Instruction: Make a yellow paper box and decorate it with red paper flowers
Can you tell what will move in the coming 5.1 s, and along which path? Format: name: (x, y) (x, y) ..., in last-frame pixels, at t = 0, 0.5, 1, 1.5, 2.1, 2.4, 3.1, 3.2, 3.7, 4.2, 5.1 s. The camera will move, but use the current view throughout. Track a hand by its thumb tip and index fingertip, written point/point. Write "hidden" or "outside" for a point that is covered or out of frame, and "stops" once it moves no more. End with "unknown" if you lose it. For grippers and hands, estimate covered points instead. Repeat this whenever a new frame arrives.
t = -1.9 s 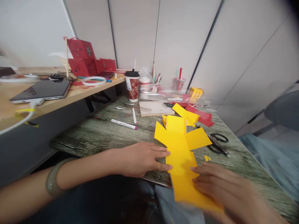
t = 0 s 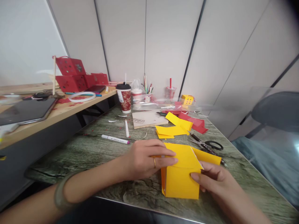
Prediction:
left hand: (166, 162)/(177, 162) (166, 165)/(175, 163) (167, 165)/(175, 162) (167, 167)/(175, 162) (166, 167)/(174, 163) (165, 169)/(174, 166) (162, 151)/(167, 150) (163, 155)/(167, 154) (164, 167)/(165, 164) (164, 169)/(165, 166) (163, 173)/(164, 168)
right hand: (188, 173)/(179, 165) (189, 174)/(180, 168) (189, 174)/(182, 171) (189, 174)/(181, 168) (189, 173)/(181, 167) (188, 173)/(181, 165) (186, 177)/(185, 178) (186, 176)/(184, 176) (186, 176)/(180, 170) stops

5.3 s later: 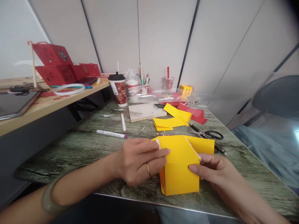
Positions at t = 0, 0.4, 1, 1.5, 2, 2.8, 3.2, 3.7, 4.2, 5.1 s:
yellow paper box: (180, 164) (180, 165) (180, 164) (179, 165) (179, 166) (192, 147) (192, 146) (180, 158) (175, 165) (178, 151)
left hand: (162, 168)/(163, 161) (162, 166)/(162, 160) (163, 166)/(171, 163) (157, 165)/(172, 165) (158, 164)/(172, 162) (154, 166)/(170, 159) (186, 162)/(182, 154) (181, 164)/(185, 144) (195, 188)/(186, 152) (185, 174)/(182, 156)
right hand: (187, 165)/(180, 160) (187, 168)/(181, 164) (194, 155)/(189, 162) (188, 162)/(178, 159) (189, 161)/(181, 157) (206, 156)/(200, 143) (204, 166)/(196, 150) (195, 177)/(195, 166) (195, 190)/(196, 181) (199, 175)/(188, 160)

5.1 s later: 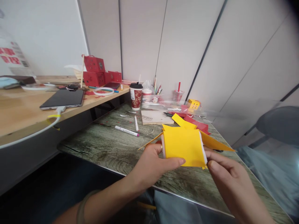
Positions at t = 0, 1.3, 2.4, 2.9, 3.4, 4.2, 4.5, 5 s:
yellow paper box: (184, 147) (186, 151) (188, 147) (186, 152) (185, 155) (181, 157) stops
left hand: (187, 160)/(186, 152) (177, 149)/(176, 156) (169, 158)/(163, 139) (176, 168)/(169, 137) (187, 185)/(162, 139) (172, 172)/(169, 144) (172, 171)/(173, 151) (172, 169)/(176, 159)
right hand: (197, 162)/(190, 154) (194, 155)/(191, 148) (199, 161)/(200, 160) (209, 172)/(212, 147) (205, 179)/(231, 150) (191, 179)/(184, 165) (186, 177)/(182, 166) (183, 176)/(178, 165)

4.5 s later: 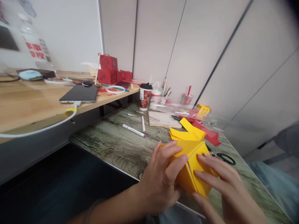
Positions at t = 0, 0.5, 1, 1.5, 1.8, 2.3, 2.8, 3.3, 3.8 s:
yellow paper box: (192, 166) (193, 166) (198, 172) (202, 175) (200, 171) (200, 172) (191, 153) (183, 147) (176, 166)
left hand: (180, 179)/(186, 158) (180, 177)/(190, 168) (187, 185)/(191, 167) (191, 191)/(188, 157) (188, 202)/(182, 144) (187, 203)/(183, 144) (184, 178)/(170, 131) (174, 167)/(173, 149) (181, 181)/(173, 169)
right hand: (197, 189)/(195, 176) (193, 187)/(191, 175) (196, 195)/(195, 182) (211, 201)/(210, 172) (224, 203)/(216, 163) (226, 191)/(218, 178) (197, 185)/(210, 149) (191, 165)/(191, 160) (187, 187)/(185, 184)

